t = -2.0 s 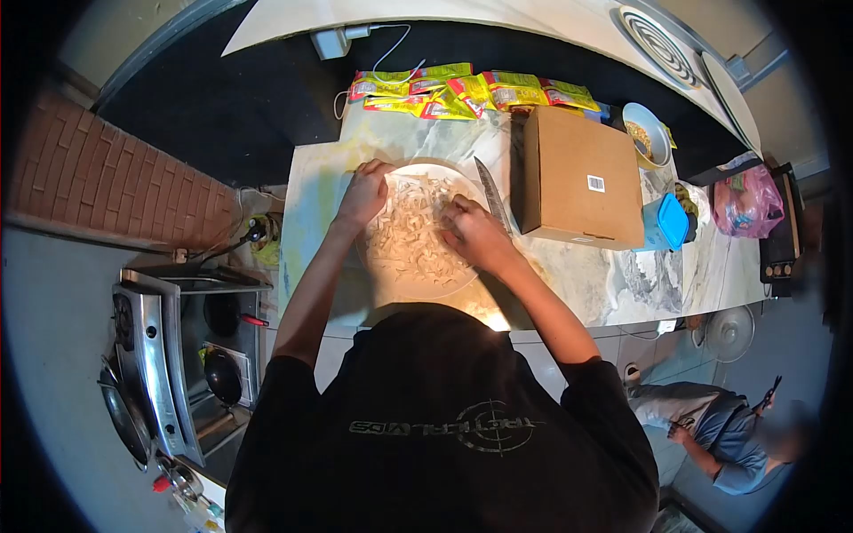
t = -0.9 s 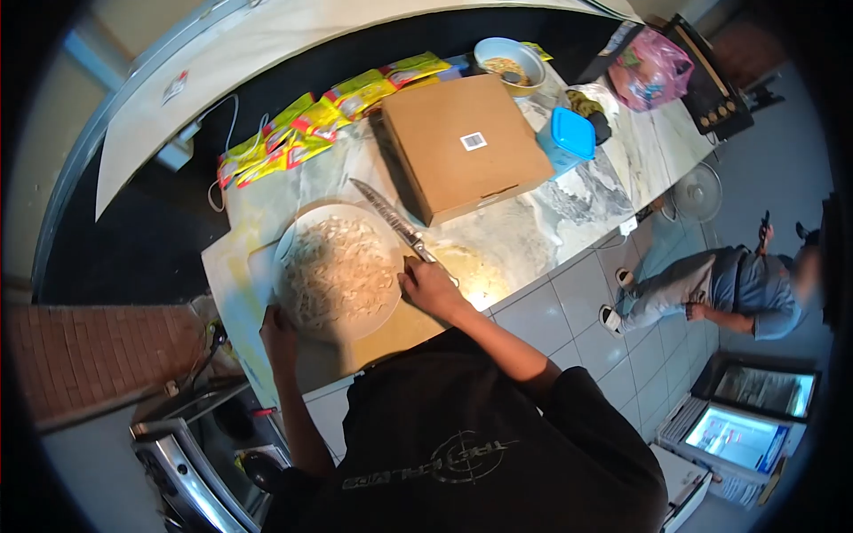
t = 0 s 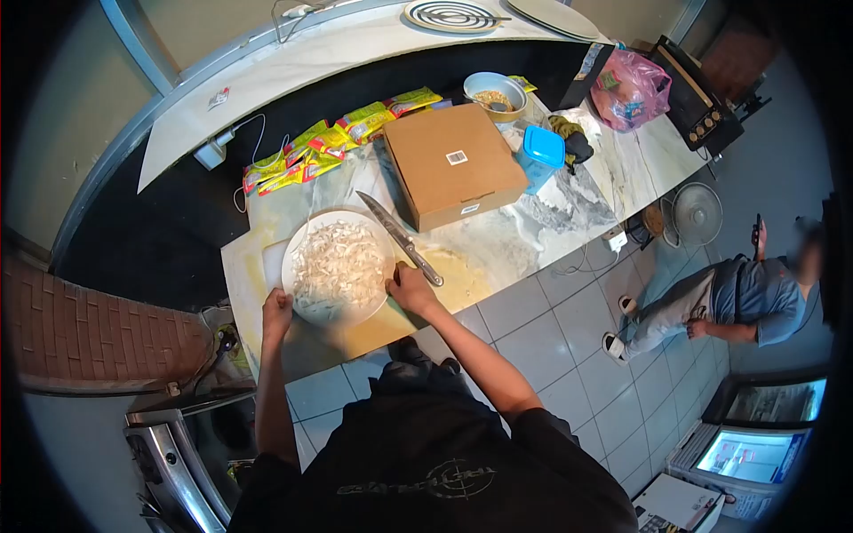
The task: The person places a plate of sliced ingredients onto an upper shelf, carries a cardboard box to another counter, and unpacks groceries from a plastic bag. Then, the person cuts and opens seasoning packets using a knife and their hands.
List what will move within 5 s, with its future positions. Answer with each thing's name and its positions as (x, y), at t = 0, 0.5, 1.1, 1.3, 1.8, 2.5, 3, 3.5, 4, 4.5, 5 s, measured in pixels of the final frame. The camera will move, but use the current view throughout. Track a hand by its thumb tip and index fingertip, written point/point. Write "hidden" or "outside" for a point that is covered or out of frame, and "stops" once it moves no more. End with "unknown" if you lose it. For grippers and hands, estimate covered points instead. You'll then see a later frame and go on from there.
large white plate of sliced ingredients: (339, 268) (341, 270) (338, 270) (343, 275) (296, 218) (308, 76) (321, 68) (332, 66) stops
left hand: (289, 294)/(284, 300) (289, 282)/(286, 282) (290, 272)/(289, 267) (294, 282)/(295, 276) (225, 213)/(232, 210) (238, 84)/(241, 86) (257, 80)/(256, 83) (266, 83)/(263, 89) (278, 47)/(270, 44) (279, 41)/(276, 43) (271, 41)/(274, 40)
right hand: (387, 277)/(396, 275) (385, 282)/(397, 280) (388, 278)/(400, 279) (391, 279)/(401, 280) (379, 216)/(394, 194) (382, 54)/(382, 57) (396, 48)/(398, 49) stops

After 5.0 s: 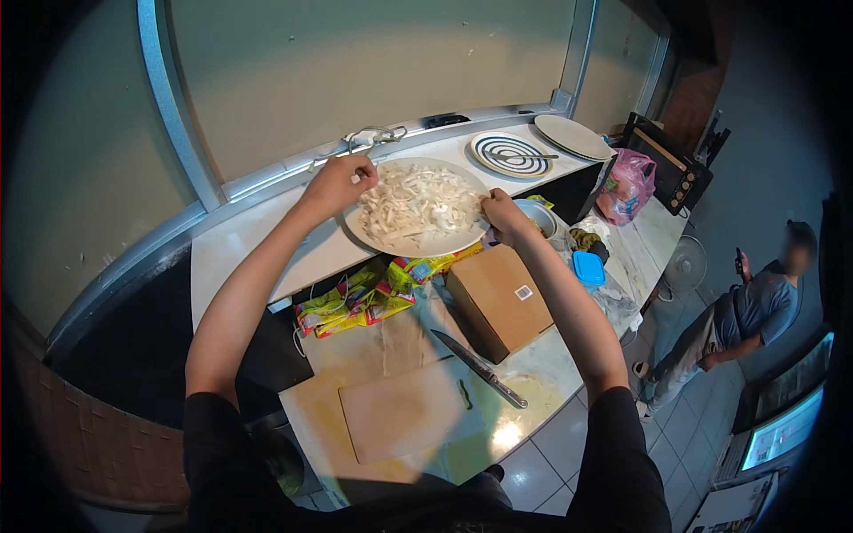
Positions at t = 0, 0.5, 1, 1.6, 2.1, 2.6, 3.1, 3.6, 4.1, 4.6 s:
large white plate of sliced ingredients: (416, 207) (400, 195) stops
left hand: (371, 179)/(372, 177) (349, 195)/(350, 185) (341, 249)/(334, 234) (359, 389)/(362, 373) (379, 438)/(382, 431) (382, 433)/(384, 427) (376, 437)/(377, 429) (374, 441)/(367, 427) (408, 458)/(394, 448) (479, 464)/(458, 449)
right hand: (479, 195)/(478, 197) (470, 228)/(472, 214) (459, 223)/(477, 199) (412, 192)/(399, 151) (418, 165)/(408, 157) (425, 202)/(419, 171) (421, 163)/(406, 155) (477, 305)/(475, 284) (574, 427)/(575, 414) (593, 387)/(600, 364)

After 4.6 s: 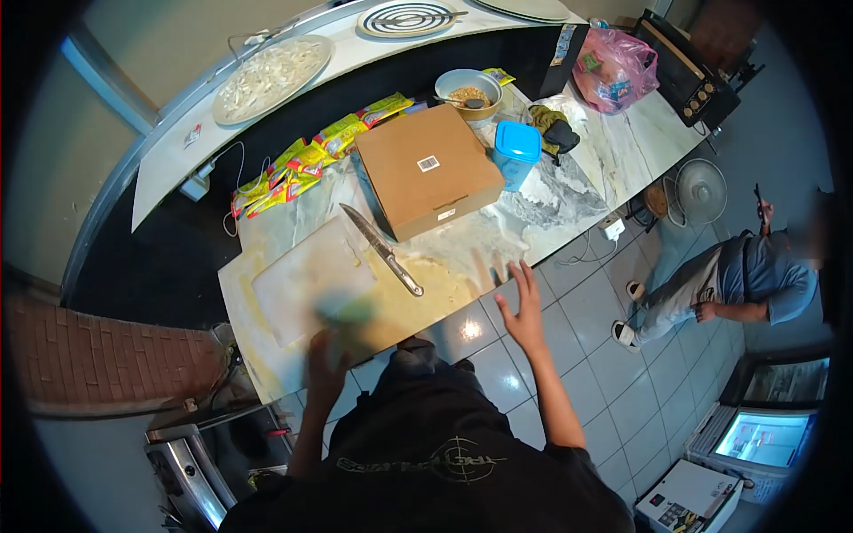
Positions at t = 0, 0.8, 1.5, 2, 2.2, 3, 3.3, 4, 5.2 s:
brown cardboard box: (426, 169) (426, 169) (420, 170) (423, 197) (427, 201) (459, 340) (495, 449) outside outside
left hand: (347, 348)/(332, 328) (310, 195)/(310, 184) (365, 159)/(330, 161) (332, 207)/(321, 202) (308, 230)/(305, 210) (294, 324)/(324, 283) (363, 402)/(406, 367) outside unknown
right hand: (501, 289)/(514, 262) (477, 162)/(482, 144) (472, 135)/(468, 117) (493, 151)/(484, 133) (511, 163)/(499, 131) (559, 430)/(596, 347) outside/(598, 506) outside unknown

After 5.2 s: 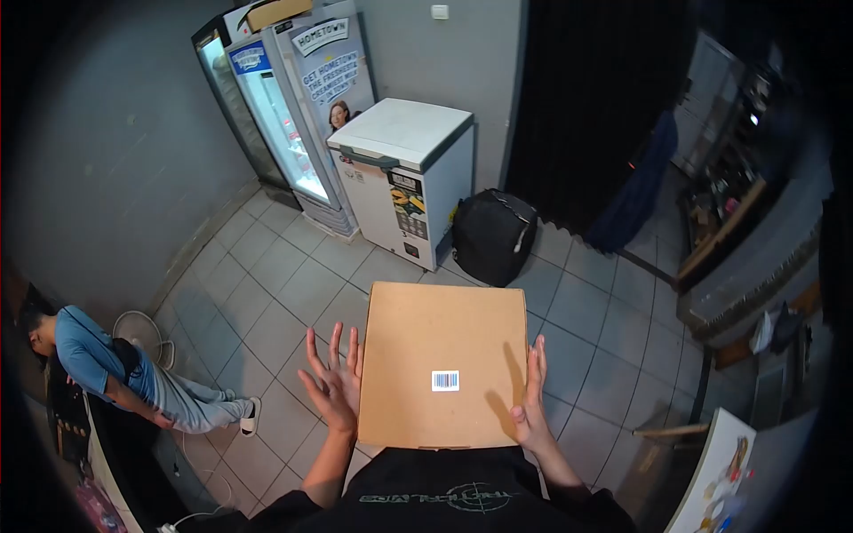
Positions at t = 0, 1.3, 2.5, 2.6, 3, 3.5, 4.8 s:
brown cardboard box: (443, 365) (377, 119) hidden hidden hidden hidden hidden
left hand: (295, 370)/(310, 327) (340, 111)/(344, 112) (279, 194)/(284, 192) (293, 211)/(297, 204) (363, 343)/(360, 331) (302, 474)/(302, 464) unknown
right hand: (510, 406)/(535, 343) (401, 121)/(415, 112) (295, 177)/(286, 181) (294, 193)/(286, 199) (291, 321)/(284, 332) (246, 436)/(246, 442) unknown

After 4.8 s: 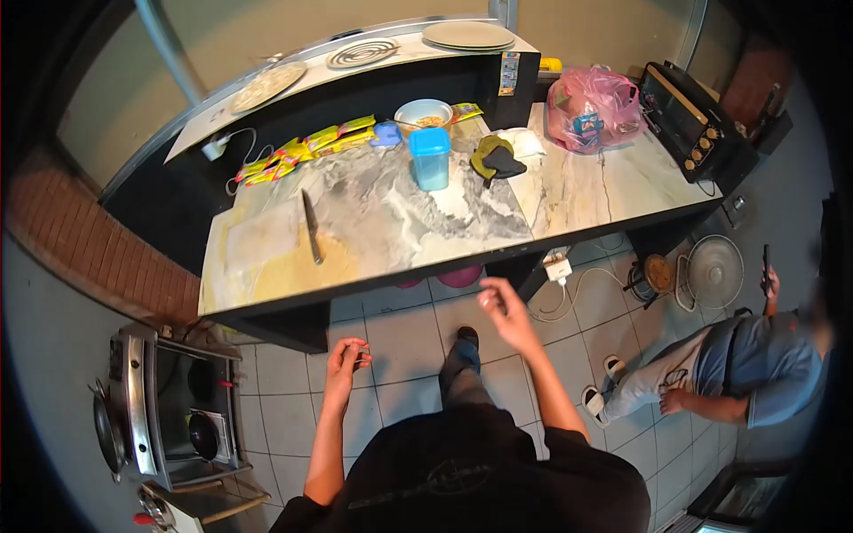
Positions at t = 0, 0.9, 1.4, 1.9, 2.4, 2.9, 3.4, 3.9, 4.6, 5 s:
pink plastic grocery bag: (593, 109) (587, 108) (570, 83) (541, 101) (519, 113) (520, 96) (453, 109) (360, 141) (310, 167) (337, 178)
plastic container with blue lid: (429, 157) (429, 157) (429, 157) (429, 157) (430, 155) (442, 134) stops
large kitchen knife: (311, 225) (311, 225) (311, 225) (311, 225) (311, 225) (311, 225) (310, 222) (315, 227) (301, 199) (293, 182)
left hand: (355, 340)/(363, 342) (373, 225)/(378, 232) (383, 203)/(389, 209) (381, 217)/(388, 222) (431, 188)/(406, 166) (438, 174)/(416, 157) (325, 250)/(307, 237) (308, 262)/(298, 247) (339, 270)/(322, 257) (308, 199)/(287, 206)
right hand: (483, 300)/(482, 282) (625, 94)/(625, 102) (600, 61)/(606, 74) (585, 49)/(595, 68) (571, 65)/(580, 84) (552, 77)/(566, 99) (503, 72)/(511, 91) (362, 57)/(375, 71) (268, 138)/(270, 144) (354, 174)/(346, 163)

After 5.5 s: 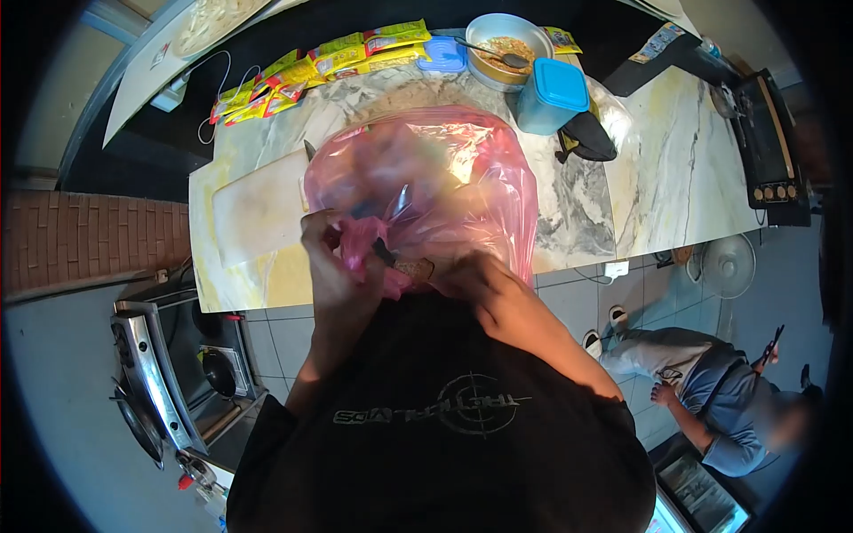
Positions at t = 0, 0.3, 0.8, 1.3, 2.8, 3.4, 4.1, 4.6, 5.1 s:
pink plastic grocery bag: (424, 197) (423, 205) (410, 210) (422, 211) (425, 228) (419, 220) (412, 222) (400, 224) (415, 230)
clear bag of white flour: (471, 269) (474, 272) (500, 269) (622, 231) (551, 194) (551, 194) (551, 194) hidden hidden
clear bag of white flour: (430, 265) (430, 265) (430, 265) (430, 265) hidden (449, 270) (468, 275) (533, 257) (631, 193)
left hand: (366, 249)/(337, 212) (332, 252)/(311, 211) (347, 250)/(332, 198) (307, 244)/(308, 227) (293, 312)/(360, 238) (288, 298)/(360, 230) (249, 290)/(337, 229) (185, 243)/(318, 160) (164, 261)/(316, 164)
right hand: (478, 295)/(458, 279) (474, 297)/(476, 237) (508, 258)/(510, 243) (649, 238)/(640, 201) (450, 285)/(414, 237) (459, 279)/(441, 230) (473, 275)/(457, 231) (575, 236)/(558, 169) (638, 190)/(645, 172)

